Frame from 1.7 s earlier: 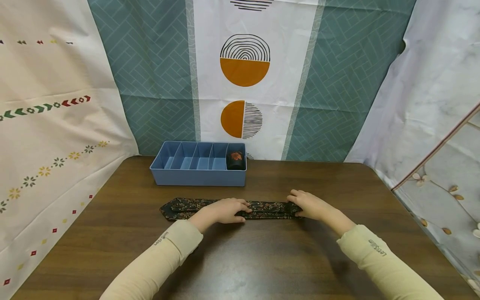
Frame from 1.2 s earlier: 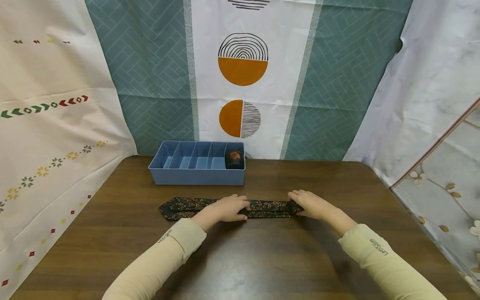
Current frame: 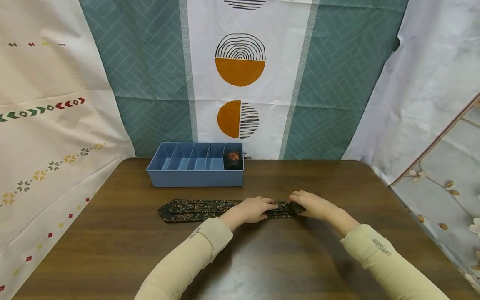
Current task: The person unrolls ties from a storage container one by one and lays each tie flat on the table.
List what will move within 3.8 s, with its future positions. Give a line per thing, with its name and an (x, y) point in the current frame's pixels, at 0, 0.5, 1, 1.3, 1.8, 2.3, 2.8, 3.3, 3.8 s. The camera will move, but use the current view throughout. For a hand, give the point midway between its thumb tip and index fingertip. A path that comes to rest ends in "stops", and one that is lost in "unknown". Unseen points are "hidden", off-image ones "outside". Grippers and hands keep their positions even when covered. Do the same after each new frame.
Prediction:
dark tie with small floral pattern: (231, 205) (231, 205) (231, 205) (230, 204) (226, 204) (223, 204) (220, 204) stops

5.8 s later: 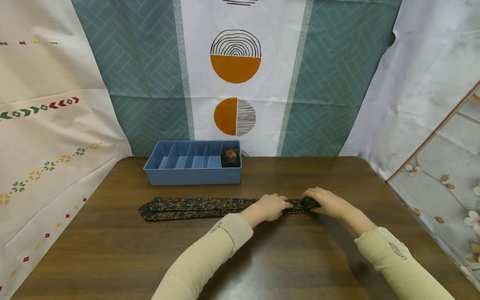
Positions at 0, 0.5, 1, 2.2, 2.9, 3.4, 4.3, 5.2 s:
left hand: (287, 211) (285, 211) (285, 210) (288, 213) (300, 214) (314, 214) (314, 214) (319, 216)
right hand: (305, 206) (309, 207) (311, 207) (319, 207) (323, 206) (321, 206) (329, 209) (332, 206)

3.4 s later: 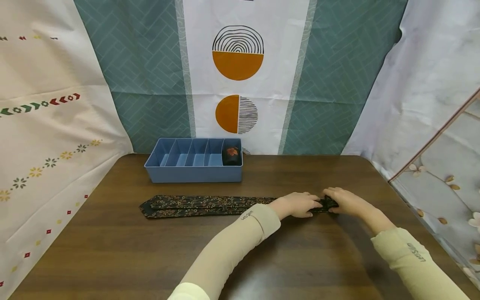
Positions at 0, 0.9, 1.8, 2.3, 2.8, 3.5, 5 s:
left hand: (315, 214) (316, 214) (320, 215) (319, 216) (320, 214) (332, 216) (333, 216)
right hand: (323, 206) (330, 208) (334, 205) (339, 206) (345, 206) (344, 206) (355, 210)

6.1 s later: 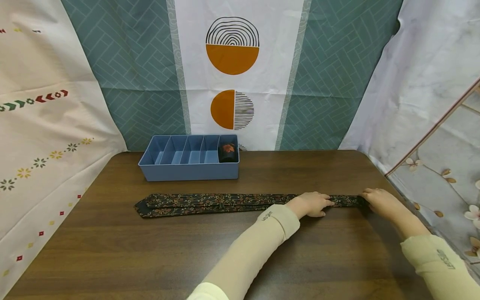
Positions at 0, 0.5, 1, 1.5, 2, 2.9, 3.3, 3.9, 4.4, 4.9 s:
left hand: (329, 211) (329, 210) (329, 211) (327, 211) (310, 206) (222, 177) (205, 167) (199, 158) stops
right hand: (364, 202) (364, 202) (364, 202) (364, 202) (364, 202) (321, 182) (304, 174) (286, 162) (265, 156) (244, 151)

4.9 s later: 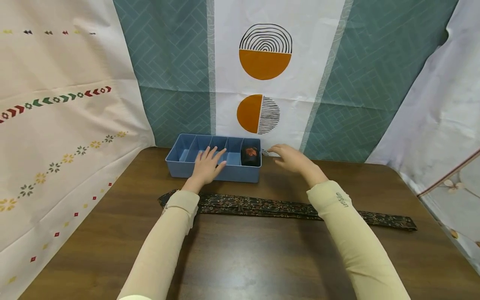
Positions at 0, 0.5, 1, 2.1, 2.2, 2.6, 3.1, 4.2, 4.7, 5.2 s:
black tie with red flowers: (251, 157) (250, 156) (249, 157) (248, 157) (249, 156) (250, 155) (252, 156) (264, 158) (268, 164) (267, 178)
right hand: (268, 156) (248, 154) (241, 157) (244, 158) (244, 157) (246, 153) (247, 153) (261, 157) (265, 163) (267, 179)

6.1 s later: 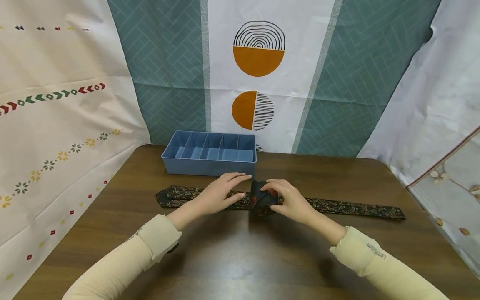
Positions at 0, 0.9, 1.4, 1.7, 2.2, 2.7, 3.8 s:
black tie with red flowers: (263, 197) (262, 216) (261, 215) (259, 219) (256, 219) (258, 221) (265, 225)
left hand: (245, 187) (256, 209) (256, 211) (251, 214) (244, 221) (243, 226) (254, 231)
right hand: (264, 199) (261, 216) (261, 216) (260, 216) (262, 216) (264, 216) (270, 223)

